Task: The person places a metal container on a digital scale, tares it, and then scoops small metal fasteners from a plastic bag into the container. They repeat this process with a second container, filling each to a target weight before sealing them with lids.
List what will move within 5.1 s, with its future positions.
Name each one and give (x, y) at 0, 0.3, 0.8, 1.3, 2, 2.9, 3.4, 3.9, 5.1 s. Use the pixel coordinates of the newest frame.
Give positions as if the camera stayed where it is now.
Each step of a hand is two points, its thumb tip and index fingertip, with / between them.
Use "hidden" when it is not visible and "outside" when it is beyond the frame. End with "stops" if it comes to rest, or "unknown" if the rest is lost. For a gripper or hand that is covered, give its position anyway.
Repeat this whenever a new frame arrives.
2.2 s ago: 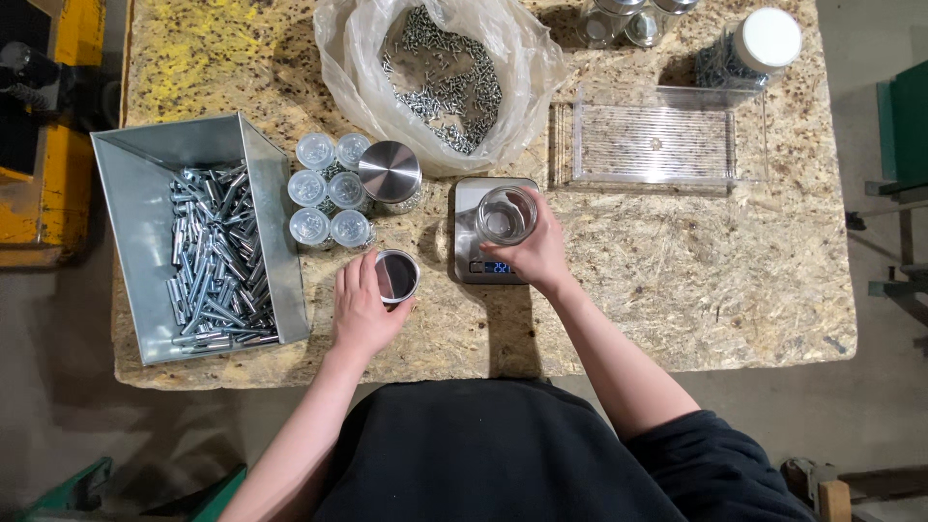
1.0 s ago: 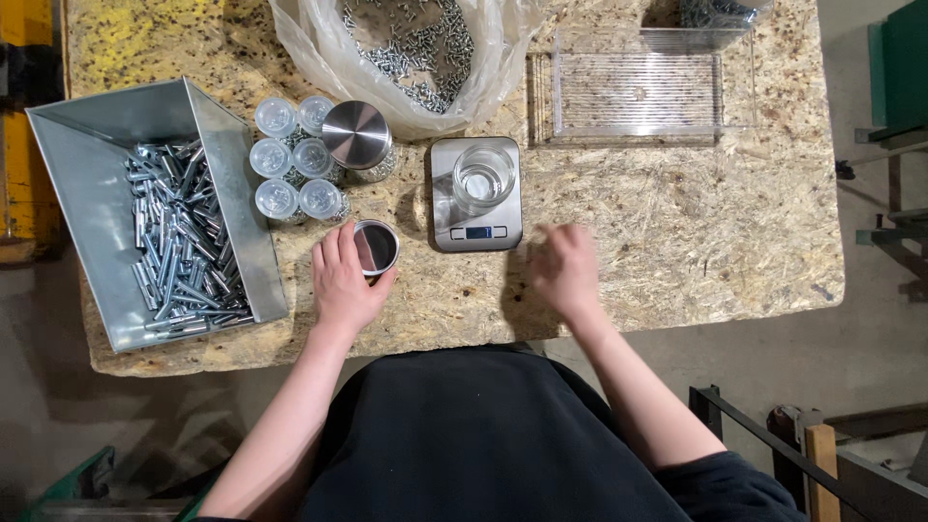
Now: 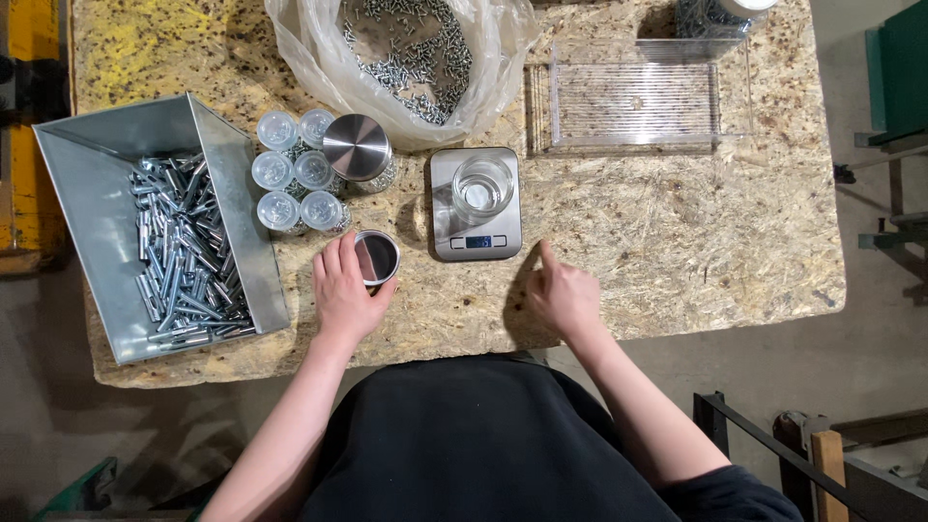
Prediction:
right hand: (529, 283)/(537, 246) (534, 282)/(541, 244) (541, 283)/(541, 248) (480, 114)/(465, 96) (458, 35)/(410, 11) (388, 11)/outside (403, 26)/(386, 13) (386, 4)/(382, 7) (422, 33)/(437, 14)

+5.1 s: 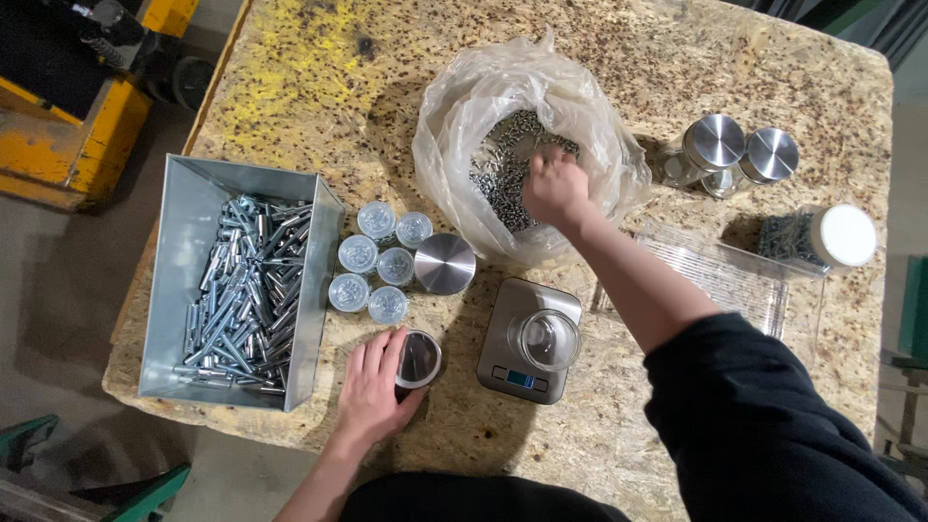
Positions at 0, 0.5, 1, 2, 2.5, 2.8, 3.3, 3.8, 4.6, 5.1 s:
handful of small screws: hidden hidden (524, 186) (548, 184) (566, 299) (542, 334) (530, 333) stops
right hand: (531, 174)/(548, 159) (503, 223)/(531, 190) (537, 206)/(526, 199) (563, 190)/(541, 195) (561, 311)/(548, 293) (545, 345)/(533, 333) (537, 343)/(526, 337) stops

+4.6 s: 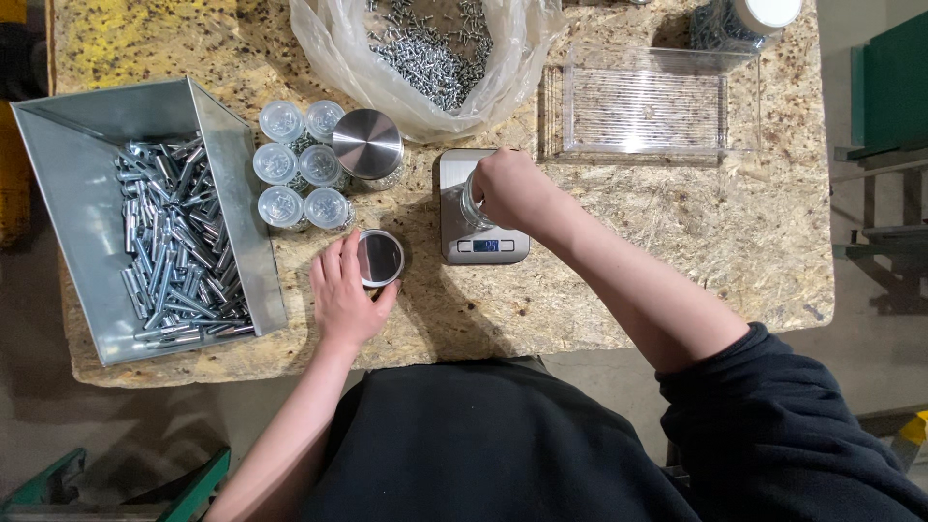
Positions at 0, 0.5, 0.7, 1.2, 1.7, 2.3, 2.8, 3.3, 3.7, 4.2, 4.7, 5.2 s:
handful of small screws: hidden hidden hidden hidden hidden hidden (436, 47) (447, 30) (454, 30) (492, 121) (485, 201) (484, 202)
right hand: (489, 206)/(479, 206) (489, 209)/(480, 209) (489, 208)/(481, 209) (489, 209)/(482, 210) (462, 74)/(454, 69) (440, 84)/(410, 66) (464, 48)/(440, 70) (469, 32)/(453, 57) (467, 30)/(463, 52) (496, 112)/(477, 121) (489, 210)/(483, 209) (491, 210)/(485, 207)

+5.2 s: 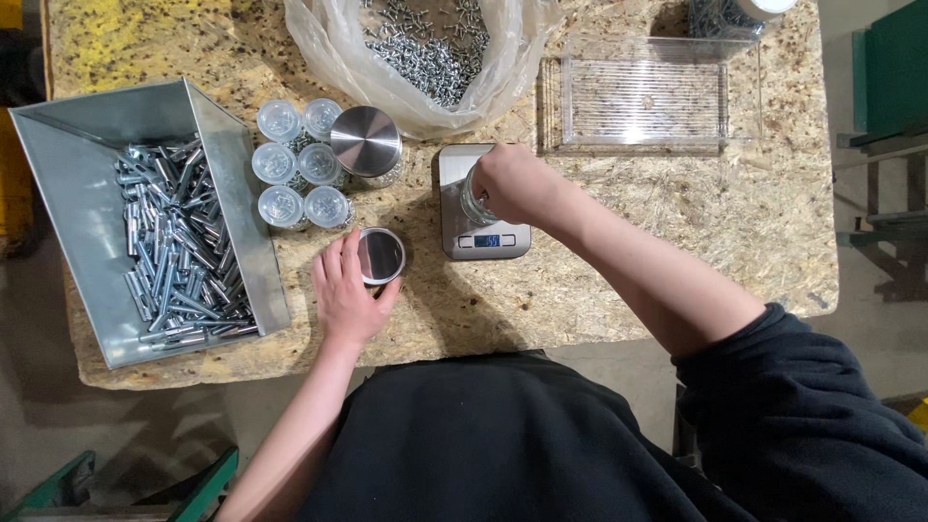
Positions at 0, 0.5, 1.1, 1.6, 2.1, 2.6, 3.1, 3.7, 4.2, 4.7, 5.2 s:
handful of small screws: hidden hidden hidden hidden hidden (444, 80) (455, 62) (505, 173) (491, 192) (492, 190) hidden
right hand: (490, 206)/(484, 204) (491, 204)/(485, 201) (473, 94)/(467, 108) (454, 98)/(410, 74) (457, 87)/(450, 97) (466, 85)/(460, 96) (459, 76)/(454, 77) (491, 183)/(484, 168) (491, 201)/(488, 203) (492, 203)/(487, 201) (495, 180)/(486, 181)

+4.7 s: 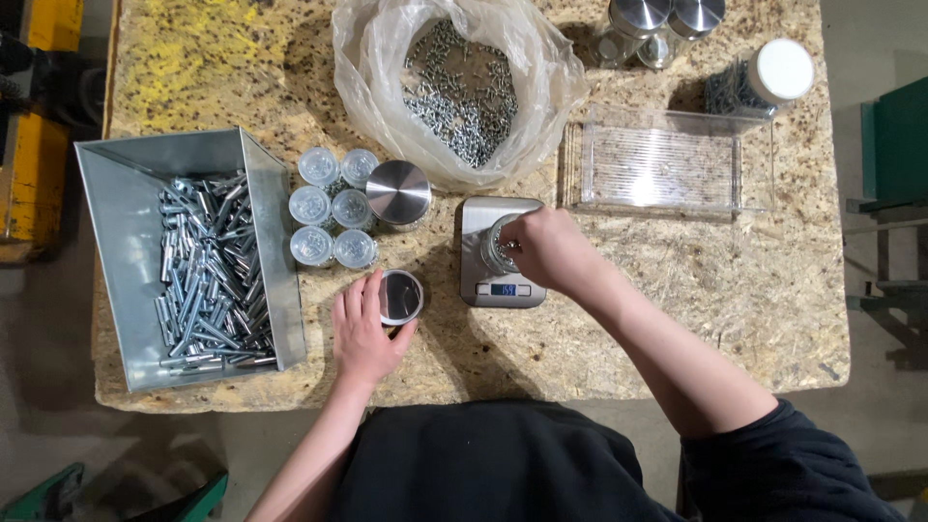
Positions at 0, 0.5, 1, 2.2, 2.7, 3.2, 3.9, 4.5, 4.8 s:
handful of small screws: hidden hidden hidden hidden (487, 100) (520, 179) (508, 246) (515, 246) (517, 245)
right hand: (511, 257)/(507, 255) (517, 238)/(508, 237) (475, 147)/(464, 136) (502, 128)/(492, 141) (499, 110)/(477, 104) (508, 195)/(500, 174) (508, 256)/(502, 251) (512, 259)/(512, 256) (520, 255)/(516, 255)

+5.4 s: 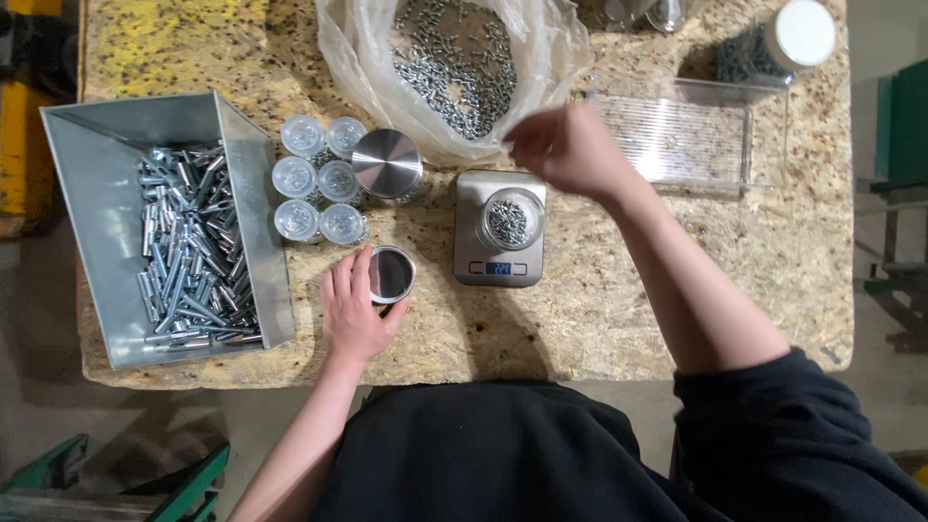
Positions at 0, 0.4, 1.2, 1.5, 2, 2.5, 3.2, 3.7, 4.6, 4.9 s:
handful of small screws: hidden hidden hidden (474, 99) (532, 166) (512, 224) hidden hidden hidden hidden
handful of small screws: hidden hidden hidden hidden hidden hidden hidden hidden (476, 87) (528, 135)
right hand: (511, 165)/(503, 153) (486, 110)/(461, 109) (488, 106)/(480, 114) (504, 98)/(485, 118) (525, 177)/(517, 158) (508, 235)/(498, 227) (483, 122)/(474, 125) (467, 128)/(449, 131) (481, 91)/(464, 96) (516, 152)/(508, 139)

